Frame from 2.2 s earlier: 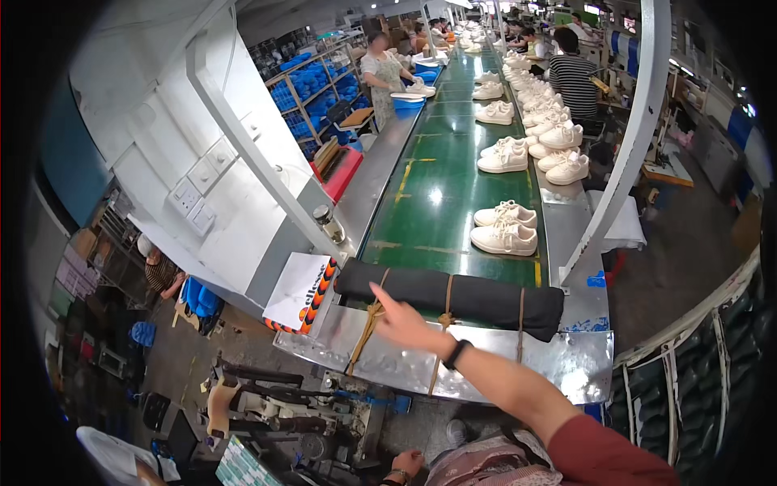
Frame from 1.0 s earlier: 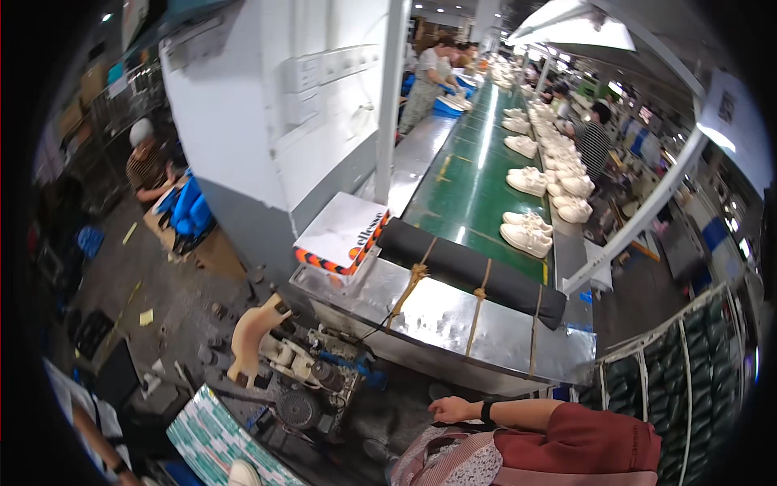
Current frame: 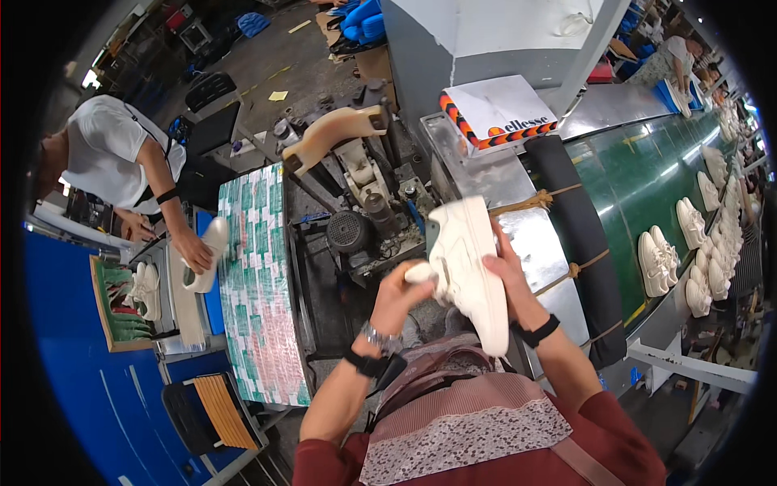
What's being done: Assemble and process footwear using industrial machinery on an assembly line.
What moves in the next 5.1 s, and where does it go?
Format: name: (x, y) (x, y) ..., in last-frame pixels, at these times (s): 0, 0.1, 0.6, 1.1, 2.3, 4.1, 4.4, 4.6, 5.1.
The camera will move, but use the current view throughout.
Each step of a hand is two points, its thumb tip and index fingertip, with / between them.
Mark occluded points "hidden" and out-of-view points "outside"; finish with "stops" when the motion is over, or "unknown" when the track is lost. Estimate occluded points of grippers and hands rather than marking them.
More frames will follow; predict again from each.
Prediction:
white sneaker: (471, 270) (450, 251) (388, 213) (393, 231) (379, 335) (531, 240) stops
white sneaker: (209, 253) (209, 253) (209, 253) (209, 253) (209, 253) hidden hidden hidden (421, 321)
green shoe last: (432, 233) (411, 213) hidden hidden (365, 232) (558, 317) stops
left hand: (431, 280)/(429, 267) (417, 257)/(418, 249) (364, 219)/(389, 208) (357, 244)/(401, 241) (353, 355)/(344, 340) (246, 272)/(226, 265) (237, 284)/(223, 262) (240, 283)/(226, 261) (346, 345)/(345, 304)
right hand: (487, 257)/(479, 227) (460, 240)/(473, 196) (363, 220)/(373, 154) (375, 242)/(384, 178) (377, 232)/(357, 230) (434, 320)/(433, 303) (419, 334)/(427, 319) (420, 343)/(426, 329) (433, 337)/(414, 318)

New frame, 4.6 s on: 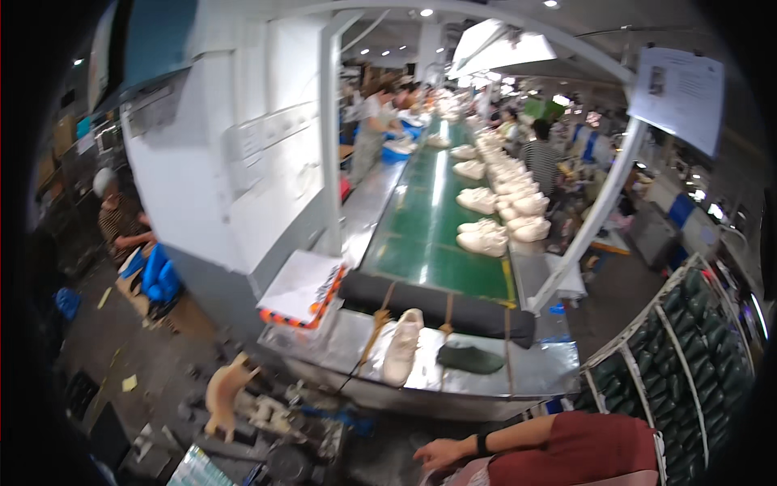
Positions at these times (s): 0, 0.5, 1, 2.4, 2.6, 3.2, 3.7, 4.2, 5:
white sneaker: (403, 347) (403, 347) (403, 347) (403, 347) (403, 347) (403, 347) (403, 347) (396, 346) (468, 260)
white sneaker: hidden (384, 478) (354, 413) (302, 412) (329, 428) outside (422, 349) (419, 357) (488, 279)
green shoe last: (470, 358) (470, 358) (470, 358) (470, 358) (470, 358) (470, 358) (470, 358) (470, 358) (492, 382)
green shoe last: hidden hidden (307, 415) hidden hidden (353, 412) (481, 341) (479, 350) (483, 364)
left hand: outside outside (368, 437)/(325, 421) (326, 426)/(323, 409) (341, 445)/(338, 430) outside (430, 354)/(407, 342) (427, 349)/(400, 345) (488, 277)/(491, 265)
right hand: (424, 469)/(415, 460) (424, 452)/(400, 460) (344, 410)/(323, 368) (337, 451)/(323, 409) (366, 440)/(357, 399) (397, 429)/(365, 394) (492, 351)/(494, 331) (457, 360)/(457, 347) (477, 384)/(500, 393)

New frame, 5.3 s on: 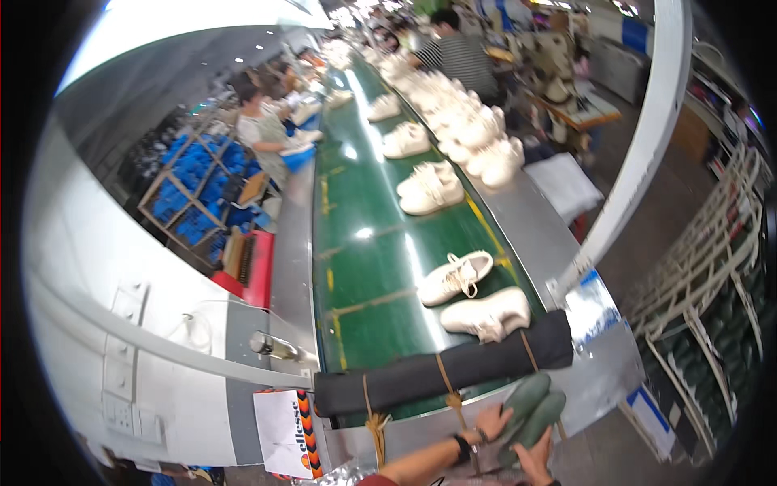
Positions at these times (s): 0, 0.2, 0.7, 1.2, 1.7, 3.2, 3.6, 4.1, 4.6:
green shoe last: (535, 425) (542, 426) (647, 441) hidden hidden hidden hidden hidden hidden
green shoe last: (516, 409) (518, 423) (636, 432) hidden hidden hidden hidden hidden hidden
left hand: (512, 406)/(496, 398) (523, 431)/(511, 424) (639, 445)/(634, 420) (640, 411)/(640, 402) outside outside outside outside outside
right hand: (515, 447)/(546, 420) (540, 452)/(552, 427) (649, 440)/(642, 437) (656, 380)/(652, 379) (601, 441)/(598, 427) outside outside outside outside

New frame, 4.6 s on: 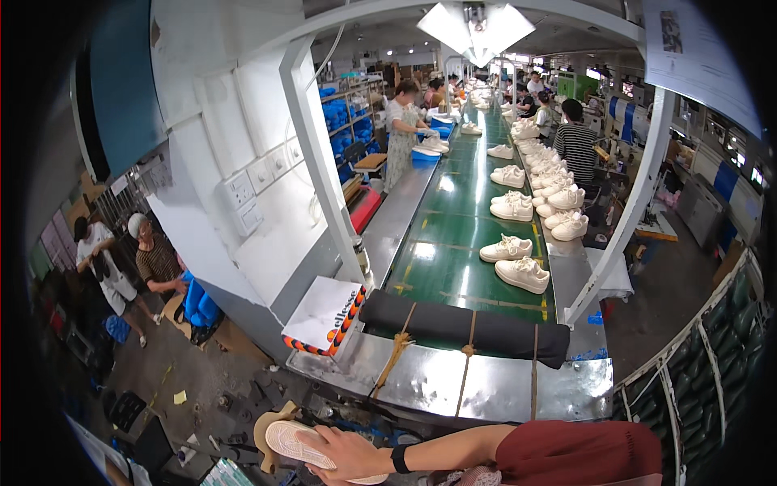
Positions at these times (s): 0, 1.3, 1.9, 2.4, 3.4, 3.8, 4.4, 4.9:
white sneaker: (322, 452) (379, 413) (405, 372) stops
white sneaker: outside outside outside outside outside outside (330, 435) (320, 443)
green shoe last: hidden (434, 394) (487, 383) stops
green shoe last: hidden hidden hidden outside hidden hidden (301, 432) hidden
left hand: (354, 447)/(354, 441) (395, 428)/(375, 416) (416, 444)/(398, 438) outside outside outside (330, 454)/(325, 453) (326, 452)/(331, 442)
right hand: (322, 465)/(301, 431) (427, 381)/(419, 397) (492, 378)/(491, 358) (413, 458)/(397, 449) outside/(413, 481) (399, 463)/(396, 458) (316, 428)/(305, 396) (300, 460)/(278, 419)

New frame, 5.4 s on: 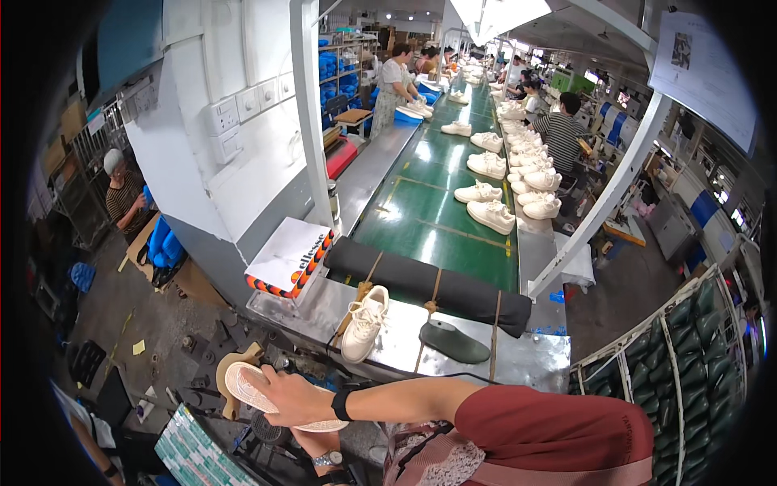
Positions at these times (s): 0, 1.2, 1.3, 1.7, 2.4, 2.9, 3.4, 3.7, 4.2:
white sneaker: (365, 323) (365, 323) (365, 323) (360, 321) (420, 262) (489, 233) stops
white sneaker: (282, 396) (364, 456) (369, 428) (389, 331) (423, 298) (485, 253) stops
green shoe last: (454, 341) (454, 341) (454, 341) (454, 341) (462, 362) (463, 372) (524, 436) (559, 477) hidden
green shoe last: hidden (299, 391) (350, 342) (464, 322) (466, 338) (468, 343) (537, 418) (563, 466) hidden
left hand: (288, 416)/(304, 397) (366, 463)/(341, 454) (376, 428)/(349, 417) (396, 334)/(383, 307) (424, 282)/(430, 275) (453, 340)/(447, 336) (519, 435)/(525, 410) (561, 465)/(570, 450) (482, 485)/(480, 479)
right hand: (275, 414)/(248, 367) (327, 398)/(303, 363) (382, 367)/(368, 323) (474, 337)/(478, 311) (444, 362)/(441, 355) (463, 366)/(475, 388) (533, 442)/(525, 438) (570, 473)/(562, 472) (558, 454)/(562, 457)

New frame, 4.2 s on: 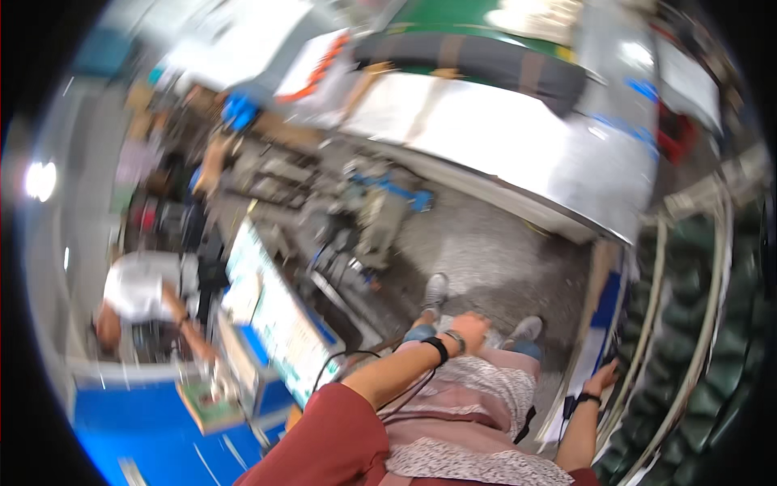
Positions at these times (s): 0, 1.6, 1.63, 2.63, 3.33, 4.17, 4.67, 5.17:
white sneaker: (243, 298) (247, 234) (248, 225) (291, 153) (306, 147) (306, 141) (360, 250) (363, 172)
green shoe last: hidden (214, 236) (214, 230) hidden hidden hidden (261, 175) (349, 106)
left hand: (481, 340)/(486, 329) (203, 241)/(195, 252) (206, 234)/(197, 244) (279, 175)/(274, 178) (305, 171)/(302, 165) (274, 168)/(290, 144) (297, 271)/(311, 267) (327, 170)/(314, 183)
right hand: (610, 355)/(615, 365) (242, 206)/(237, 234) (239, 200)/(233, 228) (253, 160)/(245, 131) (250, 169)/(227, 145) (244, 170)/(219, 142) (258, 150)/(255, 181) (346, 84)/(341, 108)

